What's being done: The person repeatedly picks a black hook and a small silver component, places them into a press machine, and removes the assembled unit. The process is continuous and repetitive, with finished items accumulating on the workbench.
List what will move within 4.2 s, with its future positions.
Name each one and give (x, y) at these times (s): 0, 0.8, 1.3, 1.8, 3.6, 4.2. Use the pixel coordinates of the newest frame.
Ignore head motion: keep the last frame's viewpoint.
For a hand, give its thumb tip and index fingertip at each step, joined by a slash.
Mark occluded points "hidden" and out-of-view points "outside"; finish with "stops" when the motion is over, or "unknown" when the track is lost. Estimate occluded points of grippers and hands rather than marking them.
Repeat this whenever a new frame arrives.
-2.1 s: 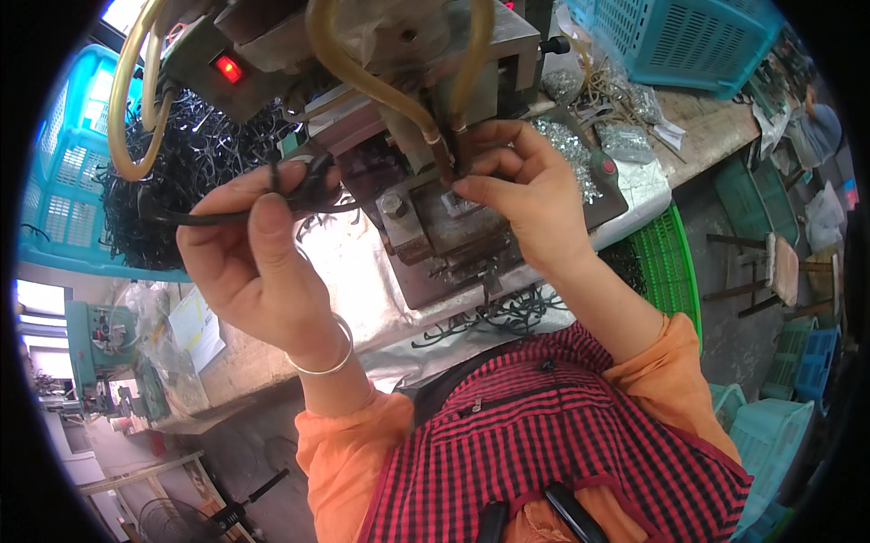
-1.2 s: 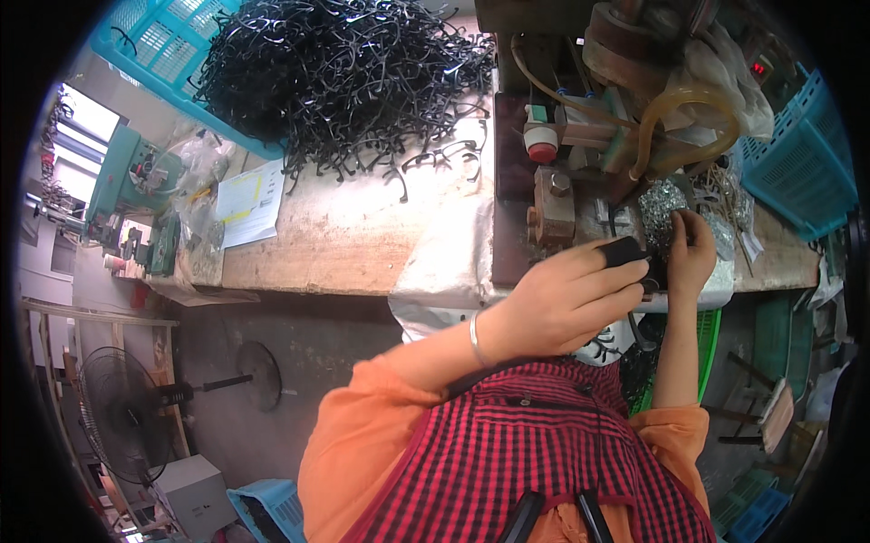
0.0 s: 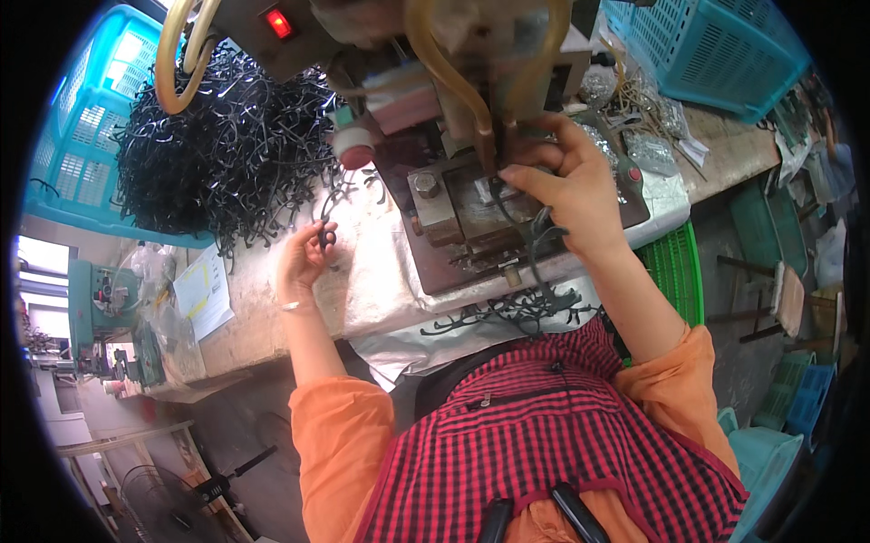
black plastic glasses frame: (324, 225) (528, 225) (546, 248) (546, 248) hidden hidden
black plastic glasses frame: hidden hidden hidden hidden (597, 235) (569, 232)
left hand: (315, 224)/(324, 222) (536, 264)/(537, 256) (449, 284)/(452, 268) (345, 179)/(337, 177) (534, 285)/(546, 272) (351, 166)/(331, 169)
right hand: (507, 173)/(516, 123) (589, 178)/(591, 167) (586, 168)/(591, 162) (603, 167)/(603, 157) (586, 171)/(590, 161) (573, 156)/(577, 145)

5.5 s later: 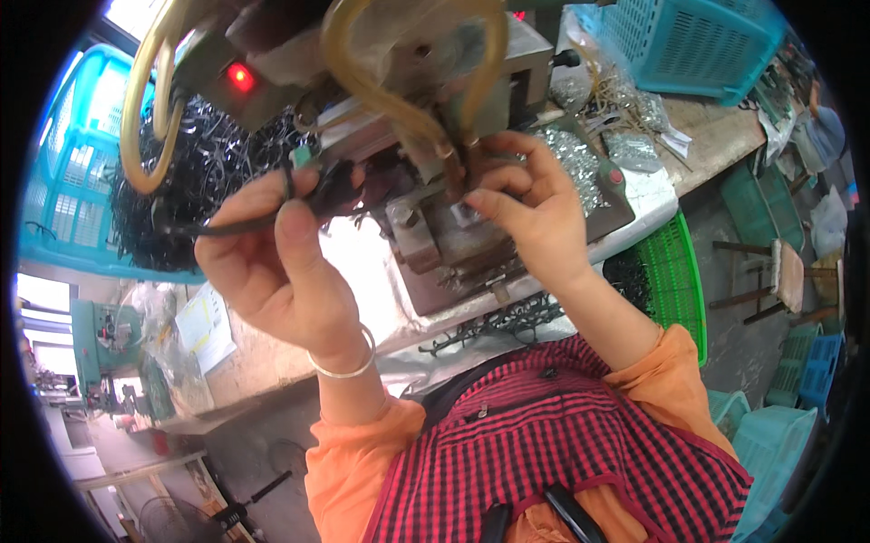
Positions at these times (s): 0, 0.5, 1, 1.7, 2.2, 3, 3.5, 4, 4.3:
black plastic glasses frame: (261, 217) (479, 221) (534, 272) (515, 264) (515, 264) hidden hidden hidden hidden
black plastic glasses frame: hidden hidden hidden (390, 191) (349, 216) (483, 227) (521, 238) (544, 252) (544, 252)
left hand: (276, 210)/(257, 194) (510, 289)/(520, 281) (525, 287)/(527, 276) (367, 181)/(355, 184) (322, 203)/(323, 203) (496, 288)/(511, 287) (517, 292)/(526, 276) (306, 182)/(309, 178) (332, 196)/(331, 197)
right hand: (473, 199)/(485, 147) (593, 217)/(602, 202) (560, 179)/(554, 165) (574, 160)/(574, 148) (514, 182)/(515, 149) (572, 193)/(573, 177) (582, 163)/(579, 153) (558, 175)/(559, 164) (598, 195)/(598, 183)

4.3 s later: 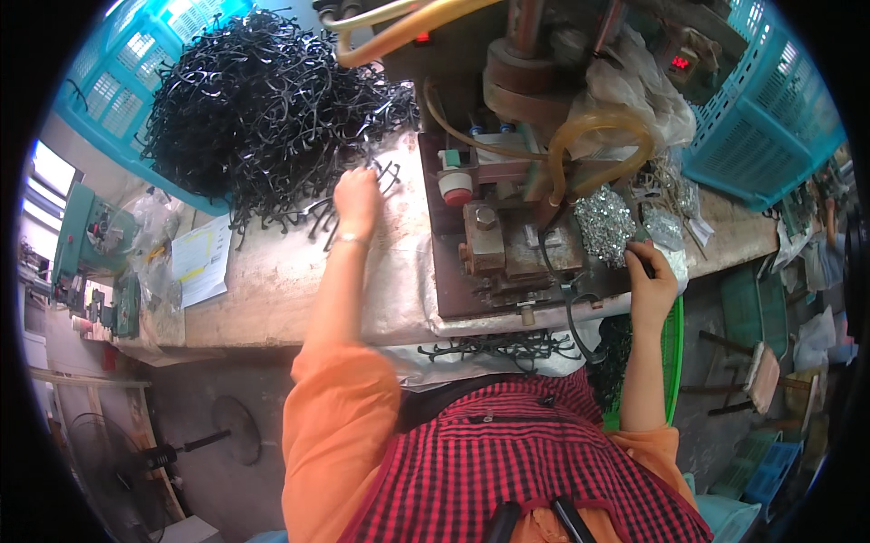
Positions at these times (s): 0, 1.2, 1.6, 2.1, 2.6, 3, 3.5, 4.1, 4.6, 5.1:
black plastic glasses frame: (334, 217) (559, 277) (560, 279) (562, 295) (562, 295) (562, 295) hidden hidden hidden hidden
black plastic glasses frame: hidden hidden hidden hidden hidden (360, 207) (377, 243) (544, 287) (547, 298) (547, 298)
left hand: (373, 180)/(372, 181) (565, 303)/(573, 293) (574, 312)/(580, 289) (394, 250)/(395, 241) (356, 189)/(366, 191) (359, 204)/(359, 200) (453, 246)/(432, 225) (539, 305)/(569, 301) (332, 201)/(335, 192) (315, 204)/(312, 196)
right hand: (624, 254)/(627, 244) (602, 246)/(610, 236) (607, 229)/(614, 227) (619, 236)/(622, 228) (633, 252)/(635, 241) (553, 222)/(566, 191) (551, 253)/(560, 195) (604, 229)/(608, 222) (604, 223)/(607, 215) (622, 253)/(625, 243)

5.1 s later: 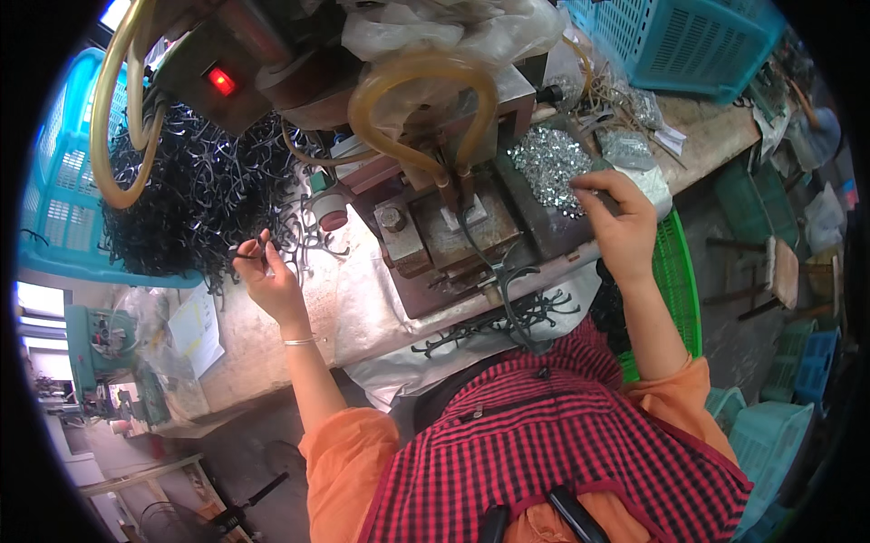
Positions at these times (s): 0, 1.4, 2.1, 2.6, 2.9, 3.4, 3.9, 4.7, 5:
black plastic glasses frame: (261, 251) (498, 284) (496, 278) (496, 278) hidden hidden hidden hidden hidden
black plastic glasses frame: hidden hidden hidden (297, 249) (255, 254) (492, 290) (503, 285) (497, 275) (497, 275)
left hand: (266, 246)/(261, 240) (488, 276)/(507, 276) (285, 239)/(283, 239) (273, 238)/(281, 239) (280, 214)/(284, 189) (478, 253)/(525, 260) (482, 248)/(529, 250) (321, 239)/(318, 233) (287, 235)/(290, 235)
right hand: (578, 195)/(578, 183) (474, 165)/(477, 158) (536, 169)/(536, 159) (495, 193)/(495, 171) (460, 202)/(464, 144) (561, 186)/(563, 173) (518, 156)/(520, 149) (581, 193)/(579, 178) (479, 189)/(481, 148)

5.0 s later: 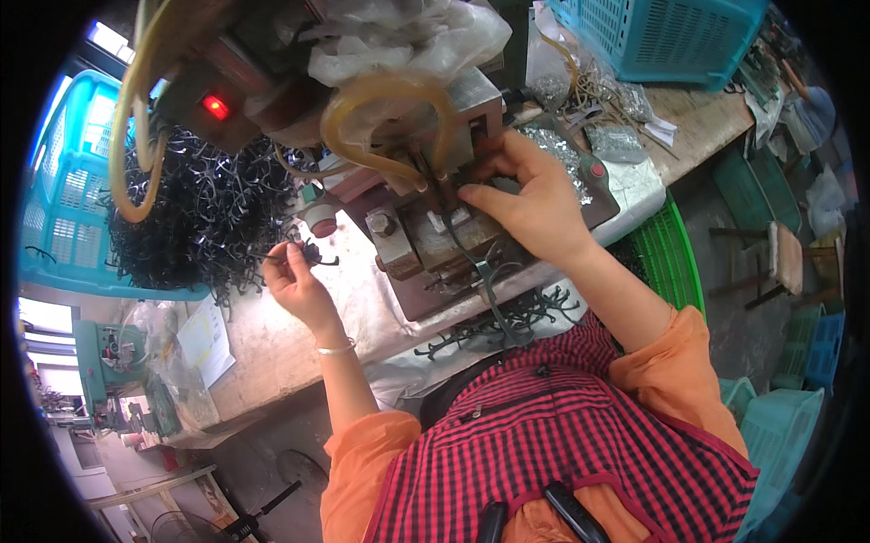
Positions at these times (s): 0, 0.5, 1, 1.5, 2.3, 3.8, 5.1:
black plastic glasses frame: (296, 255) (302, 308) (478, 267) (483, 275) (483, 275) hidden hidden
black plastic glasses frame: hidden hidden hidden hidden (292, 261) (509, 256) hidden
left hand: (289, 246)/(292, 247) (329, 278)/(327, 264) (479, 272)/(496, 267) (251, 275)/(247, 266) (280, 256)/(282, 257) (321, 254)/(310, 252) (495, 286)/(483, 286)
right hand: (464, 193)/(464, 154) (475, 222)/(464, 167) (534, 192)/(533, 180) (547, 168)/(544, 158) (460, 199)/(465, 149) (557, 173)/(557, 163) (537, 183)/(541, 165)

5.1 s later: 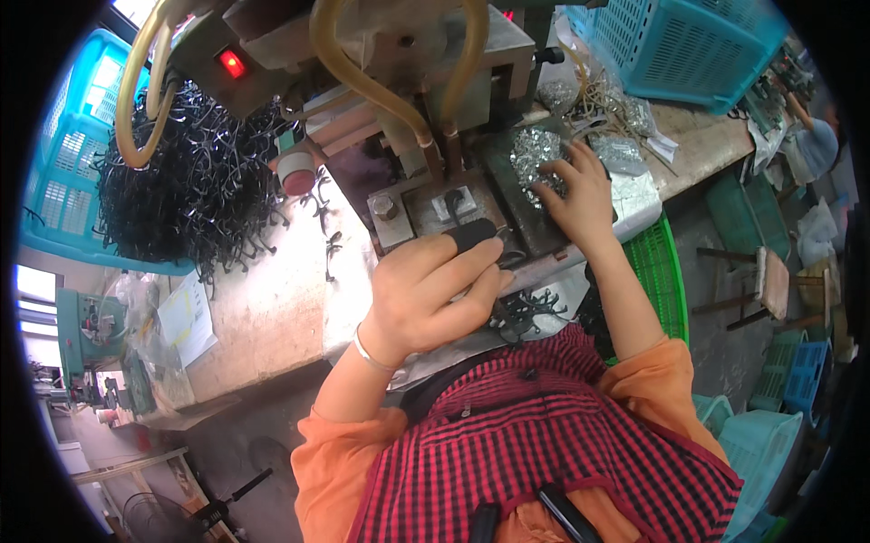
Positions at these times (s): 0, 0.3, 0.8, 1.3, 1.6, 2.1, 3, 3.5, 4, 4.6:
black plastic glasses frame: (489, 251) (484, 258) (486, 271) (486, 271) (486, 271) hidden hidden hidden hidden hidden
black plastic glasses frame: (330, 244) (330, 244) (330, 244) (302, 227) (264, 248) (482, 252) (479, 268) (479, 268) hidden hidden
black plastic glasses frame: hidden hidden hidden hidden hidden hidden hidden (302, 237) (424, 334) (287, 219)
left hand: (495, 281)/(485, 278) (502, 276)/(496, 270) (314, 261)/(323, 250) (301, 223)/(302, 221) (262, 246)/(255, 238) (470, 278)/(491, 271) (284, 180)/(280, 170) (313, 239)/(301, 243) (413, 312)/(407, 303) (262, 216)/(248, 192)
right hand: (538, 184)/(544, 167) (552, 176)/(553, 168) (553, 171)/(554, 162) (487, 184)/(487, 157) (456, 193)/(464, 147) (545, 187)/(547, 171) (550, 170)/(550, 162) (560, 176)/(561, 167) (522, 163)/(522, 149) (465, 189)/(464, 175)

